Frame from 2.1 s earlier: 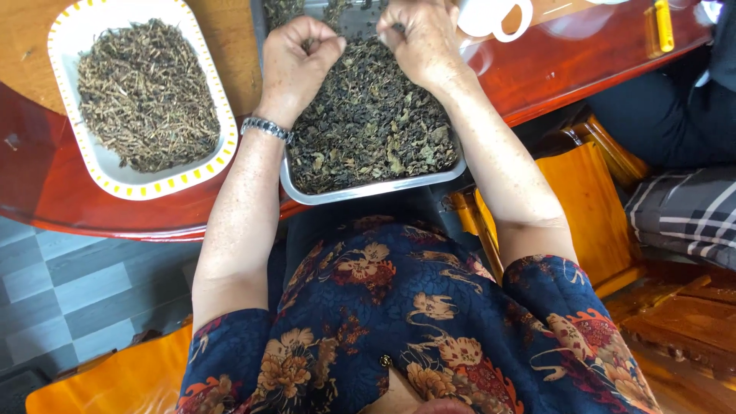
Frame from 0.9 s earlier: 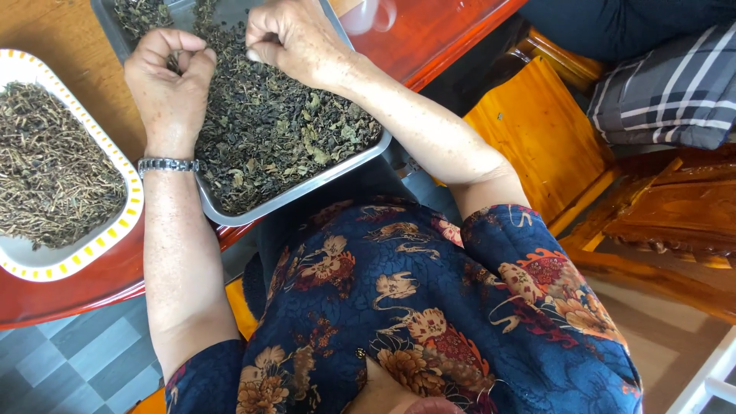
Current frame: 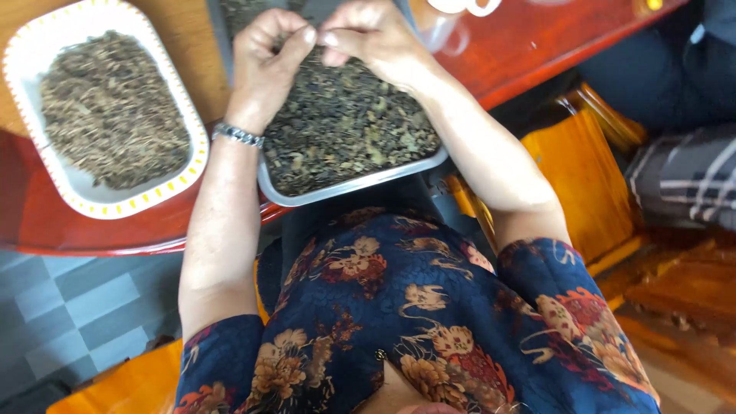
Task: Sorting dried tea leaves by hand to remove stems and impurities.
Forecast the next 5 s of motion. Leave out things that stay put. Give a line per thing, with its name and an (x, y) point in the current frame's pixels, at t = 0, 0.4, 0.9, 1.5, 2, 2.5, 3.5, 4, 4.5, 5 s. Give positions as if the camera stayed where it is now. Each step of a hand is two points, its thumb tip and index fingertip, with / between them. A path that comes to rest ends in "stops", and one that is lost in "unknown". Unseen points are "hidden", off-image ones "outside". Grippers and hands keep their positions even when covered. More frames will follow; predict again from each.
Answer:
small bunch of tea stems: (265, 45) (257, 42) (257, 46) (262, 47) (267, 51) (273, 54) (256, 39) (246, 39) hidden hidden
left hand: (311, 31)/(305, 34) (260, 10)/(257, 20) (270, 21)/(254, 23) (273, 20)/(260, 26) (304, 25)/(309, 19) (292, 27)/(287, 32) (262, 13)/(254, 20) (237, 7)/(235, 16) (273, 15)/(265, 36) (314, 35)/(313, 44)
right hand: (323, 39)/(321, 42) (351, 55)/(374, 74) (330, 52)/(328, 58) (306, 47)/(313, 50) (315, 41)/(316, 50) (323, 23)/(323, 33) (323, 42)/(316, 36) (297, 68)/(307, 62) (315, 29)/(319, 17) (315, 28)/(314, 17)

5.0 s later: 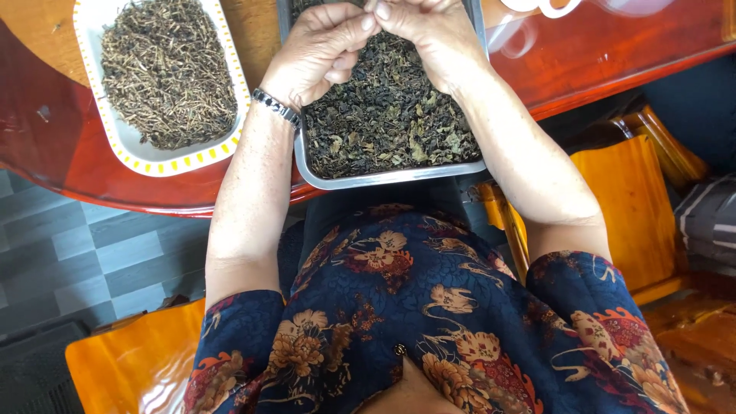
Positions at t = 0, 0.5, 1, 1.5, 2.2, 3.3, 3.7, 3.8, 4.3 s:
left hand: (373, 21)/(370, 30) (300, 0)/outside (225, 48)/(225, 30) (217, 45)/(231, 30) (399, 41)/(383, 23) outside outside outside outside
right hand: (376, 13)/(377, 2) (422, 28)/(421, 19) (419, 28)/(417, 19) (425, 19)/(426, 7) (404, 8)/outside outside outside outside outside

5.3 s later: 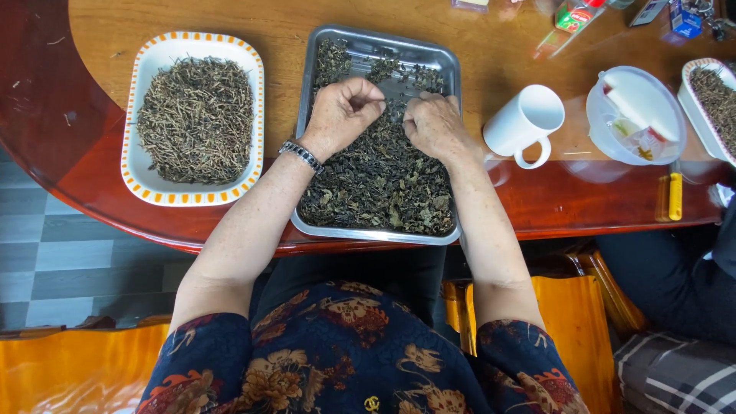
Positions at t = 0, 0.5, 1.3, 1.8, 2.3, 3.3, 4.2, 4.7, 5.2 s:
left hand: (383, 107)/(383, 106) (395, 125)/(399, 111) (378, 96)/(375, 98) (376, 94)/(373, 95) (362, 89)/(374, 80) (355, 74)/(370, 79) (357, 76)/(371, 81) (360, 78)/(372, 81) (370, 92)/(376, 83)
right hand: (410, 125)/(410, 134) (396, 120)/(399, 123) (396, 166)/(390, 140) (385, 133)/(382, 133) (391, 111)/(390, 120) (382, 162)/(385, 141) (397, 118)/(394, 118) (389, 116)/(391, 118) (399, 95)/(397, 95)

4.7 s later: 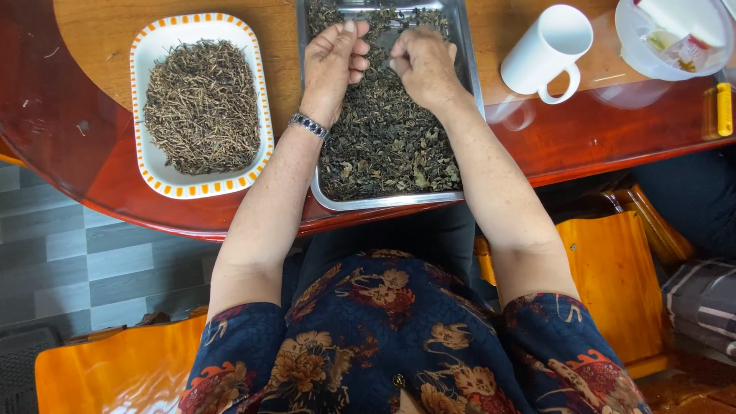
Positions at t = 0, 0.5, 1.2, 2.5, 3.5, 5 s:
left hand: (355, 25)/(368, 27) (368, 41)/(373, 29) (364, 35)/(368, 24) (346, 18)/(351, 18) (395, 75)/(397, 70) (377, 49)/(378, 46)
right hand: (393, 65)/(395, 67) (400, 37)/(397, 38) (385, 69)/(385, 69) (359, 120)/(354, 74) (417, 19)/(398, 52) (395, 55)/(391, 50)

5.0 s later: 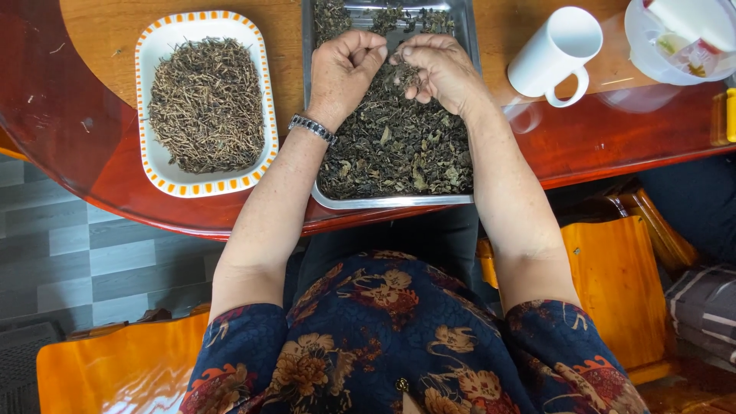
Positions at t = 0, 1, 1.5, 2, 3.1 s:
small clump of dried tea leaves: (404, 74) (408, 72) (410, 69) (415, 55) (412, 59)
left hand: (385, 50)/(386, 47) (399, 56)/(397, 62) (393, 50)/(394, 56) (377, 43)/(387, 37) (377, 33)/(374, 37)
right hand: (403, 56)/(399, 51) (407, 52)/(400, 56) (409, 56)/(400, 54) (421, 41)/(408, 38) (420, 42)/(403, 44)

